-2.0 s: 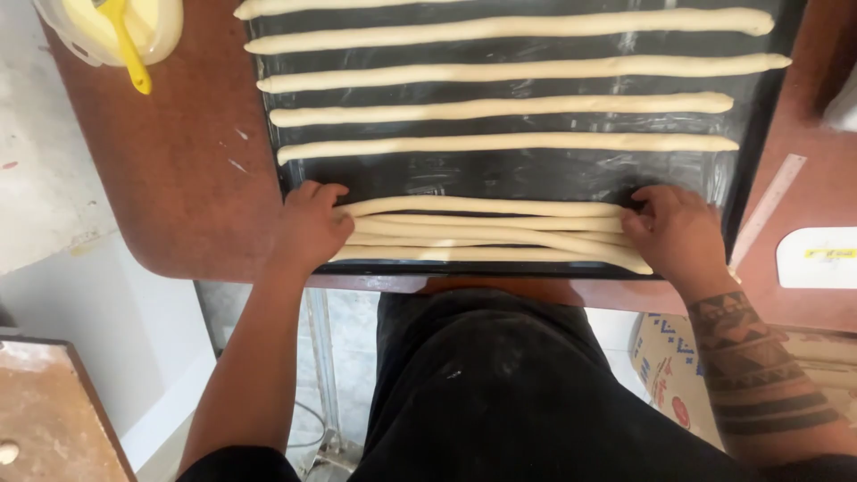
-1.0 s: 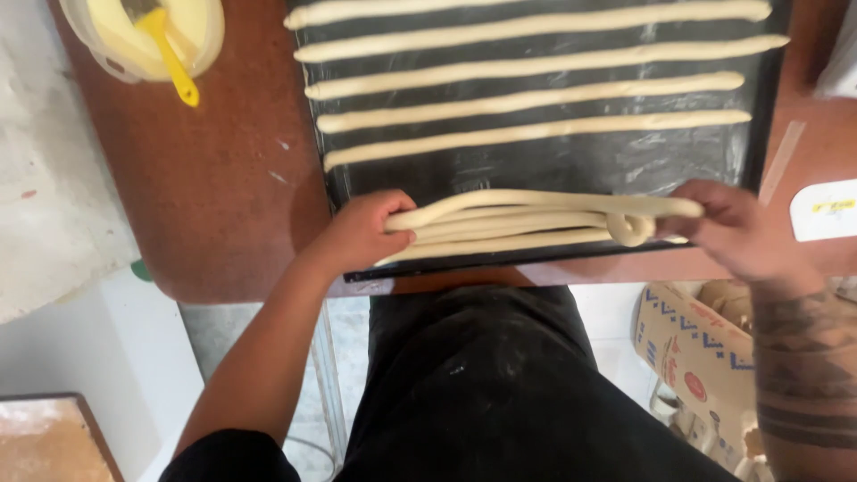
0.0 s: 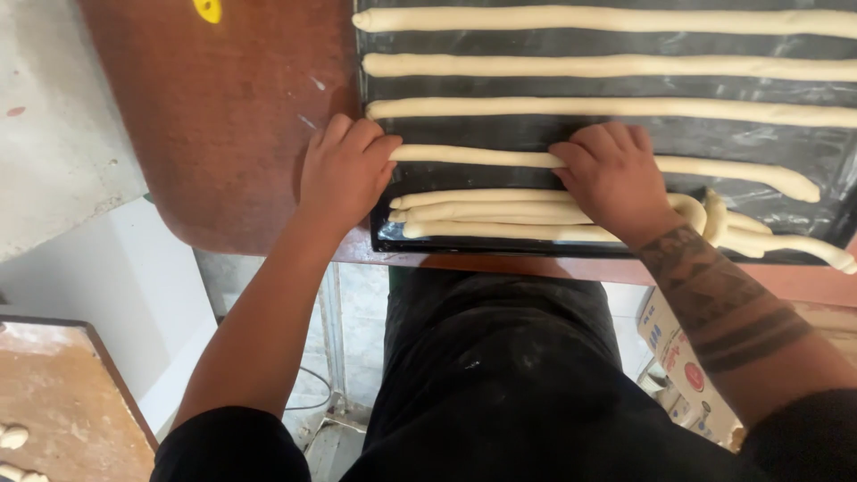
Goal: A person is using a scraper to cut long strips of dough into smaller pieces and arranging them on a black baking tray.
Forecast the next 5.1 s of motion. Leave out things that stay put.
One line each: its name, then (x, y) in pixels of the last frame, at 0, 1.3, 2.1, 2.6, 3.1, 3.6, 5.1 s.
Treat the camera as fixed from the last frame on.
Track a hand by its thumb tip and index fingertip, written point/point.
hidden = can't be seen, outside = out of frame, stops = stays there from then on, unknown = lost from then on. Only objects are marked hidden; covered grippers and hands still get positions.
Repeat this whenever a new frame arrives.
long dough strip: (552, 159) (590, 146) (656, 150) (669, 152) (626, 148) (603, 150) (603, 150)
long dough strip: (542, 195) (542, 195) (542, 195) (542, 195) (542, 195) (577, 195) (628, 197)
left hand: (391, 163)/(392, 146) (409, 153)/(403, 124) (665, 160)/(682, 144) (677, 165)/(700, 142) (769, 221)/(801, 166) (462, 207)/(459, 186) (413, 226)/(424, 204)
right hand: (557, 170)/(557, 150) (683, 167)/(689, 146) (808, 173)/(821, 152) (837, 167)/(835, 148) (779, 209)/(817, 158) (682, 261)/(715, 211) (833, 241)/(837, 214)

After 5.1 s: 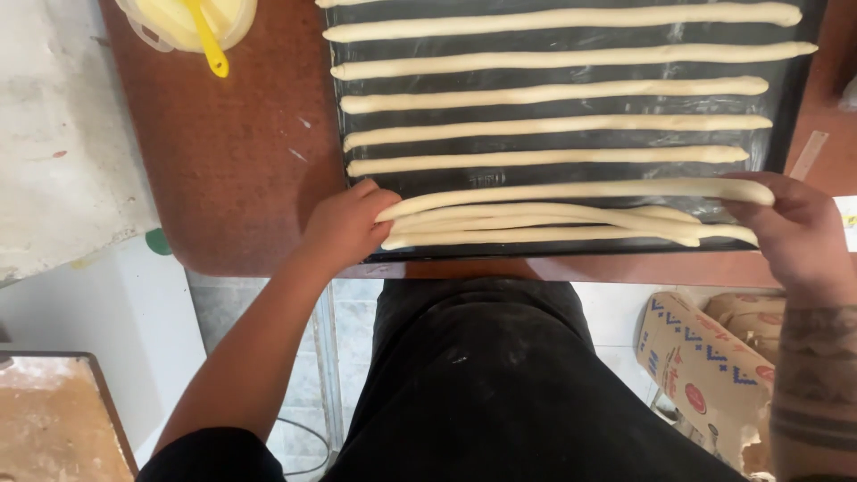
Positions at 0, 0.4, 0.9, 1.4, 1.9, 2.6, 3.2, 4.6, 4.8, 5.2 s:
long dough strip: (569, 190) (538, 196) (575, 193) (504, 188) (561, 189) (555, 188) (537, 188) (521, 189) (560, 188) (516, 192)
left hand: (386, 223)/(395, 205) (377, 209)/(382, 193) (360, 209)/(359, 188) (363, 206)/(362, 189) (363, 205)/(361, 196) (362, 206)/(359, 193) (383, 210)/(384, 191) (546, 195)/(551, 176) (595, 193)/(602, 177) (633, 196)/(642, 181)
right hand: (727, 199)/(727, 178) (671, 198)/(677, 176) (492, 199)/(491, 184) (500, 197)/(499, 181) (463, 195)/(460, 187) (466, 194)/(460, 186) (659, 209)/(661, 191) (660, 202)/(662, 176) (683, 202)/(681, 183) (740, 194)/(749, 171)

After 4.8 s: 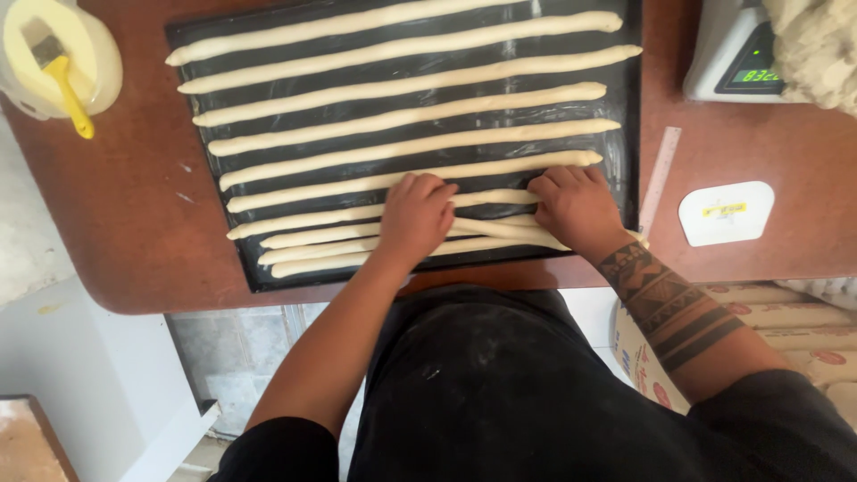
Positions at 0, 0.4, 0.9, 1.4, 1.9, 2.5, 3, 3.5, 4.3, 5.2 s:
long dough strip: (458, 199) (417, 207) (421, 206) (409, 207) stops
long dough strip: (458, 224) (458, 224) (458, 224) (458, 224) (434, 218) (415, 229) (432, 320) (180, 270) (97, 183) (120, 180)
long dough strip: (364, 245) (364, 245) (364, 245) (364, 245) (364, 245) (364, 245) (364, 245) (364, 245) (364, 245) (293, 270)
left hand: (449, 207)/(453, 191) (494, 205)/(499, 190) (524, 233)/(537, 200) (427, 224)/(434, 211) (313, 255)/(304, 231) (303, 260)/(288, 264) outside/(330, 466) outside (88, 294)/(83, 289) (299, 265)/(295, 243)
right hand: (544, 207)/(538, 189) (597, 194)/(598, 172) (575, 213)/(557, 179) (556, 227)/(562, 204) (562, 249)/(576, 232) (538, 260)/(552, 241) (492, 256)/(508, 253) (390, 277)/(379, 262) (125, 333)/(141, 270) (441, 228)/(450, 208)

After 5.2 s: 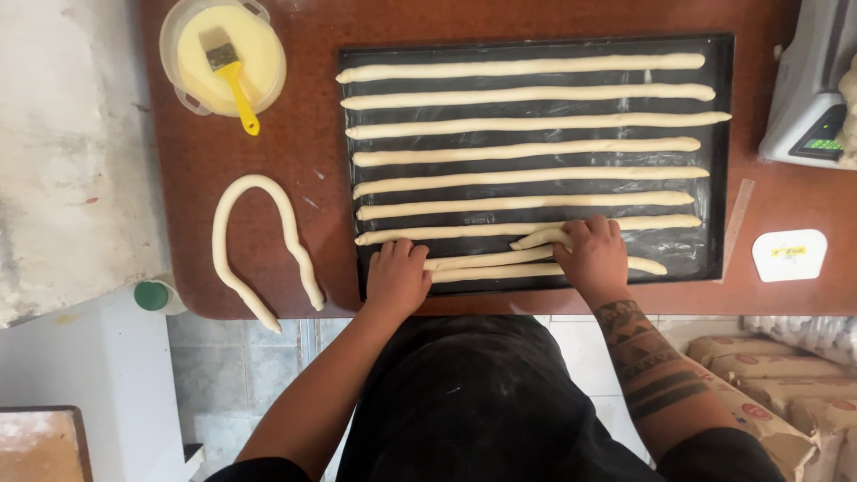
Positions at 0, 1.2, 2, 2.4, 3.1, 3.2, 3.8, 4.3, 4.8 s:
long dough strip: (516, 257) (548, 254) (527, 252) (529, 251) (531, 251) (563, 248) (511, 253) (524, 252) (524, 252)
left hand: (426, 273)/(423, 253) (417, 264)/(412, 259) (368, 268)/(367, 259) (366, 267)/(368, 250) (526, 258)/(532, 245) (562, 254)/(563, 245) (589, 251)/(588, 244) (597, 284)/(596, 270) (419, 292)/(409, 276)
right hand: (559, 248)/(571, 230) (656, 255)/(651, 252) (452, 262)/(448, 247) (458, 260)/(453, 249) (663, 249)/(657, 232) (655, 250)/(655, 236) (680, 253)/(676, 240) (660, 267)/(662, 251) (616, 279)/(627, 264)

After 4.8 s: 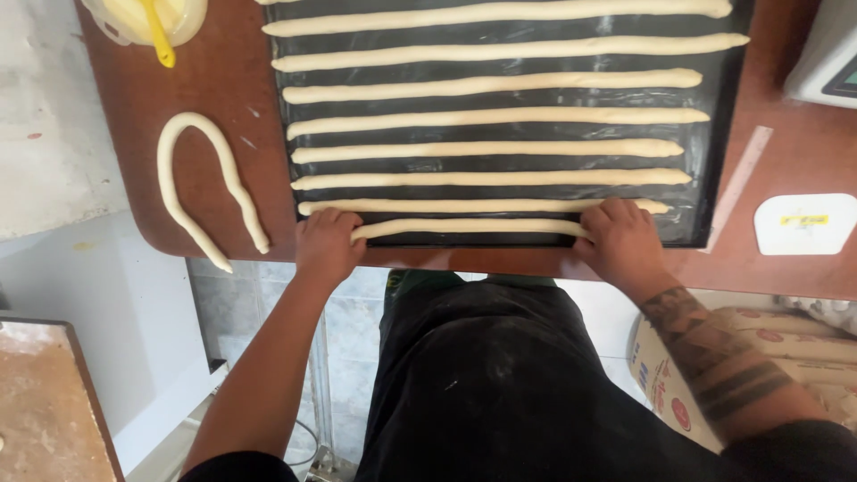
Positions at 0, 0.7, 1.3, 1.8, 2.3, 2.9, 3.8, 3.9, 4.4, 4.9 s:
long dough strip: (475, 225) (461, 229) (442, 233) (422, 231) (419, 233) (449, 233) (457, 231) (463, 232) (455, 232) (474, 232)
left hand: (364, 242)/(356, 225) (317, 238)/(331, 225) (320, 239)/(324, 227) (313, 237)/(310, 228) (305, 242)/(309, 228) (341, 257)/(335, 223) (345, 241)/(353, 224) (376, 235)/(385, 223) (527, 244)/(534, 231) (562, 239)/(565, 230)
right hand: (575, 242)/(590, 227) (601, 243)/(613, 251) (448, 241)/(447, 227) (424, 237)/(417, 223) (416, 244)/(413, 226) (346, 264)/(334, 227) (632, 245)/(628, 226) (644, 245)/(636, 223) (642, 240)/(646, 222) (644, 245)/(646, 227)

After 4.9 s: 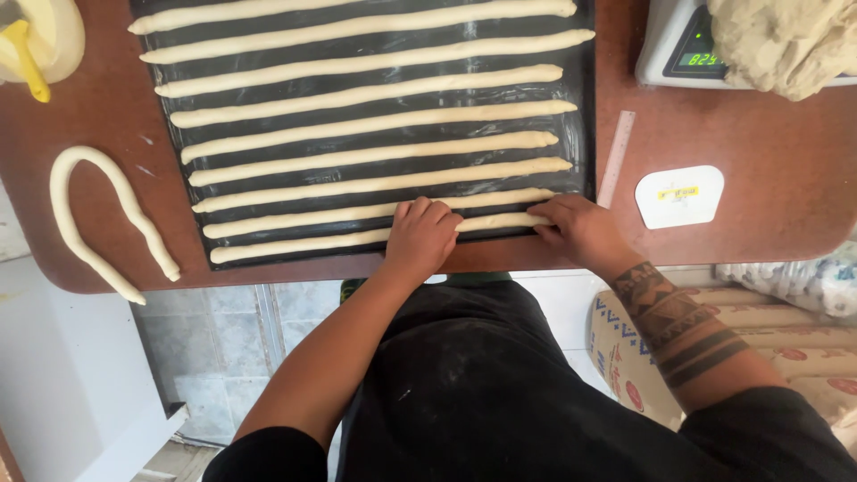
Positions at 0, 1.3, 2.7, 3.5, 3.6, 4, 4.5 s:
left hand: (455, 232)/(456, 223) (423, 282)/(418, 233) (223, 197)/(178, 153) (155, 150)/(153, 149) (148, 152)/(151, 154) (163, 130)/(154, 124) (145, 127)/(148, 114)
right hand: (535, 230)/(533, 212) (449, 287)/(441, 237) (393, 272)/(419, 238) (409, 282)/(434, 257) (411, 282)/(434, 256) (414, 280)/(434, 253) (421, 284)/(441, 255)

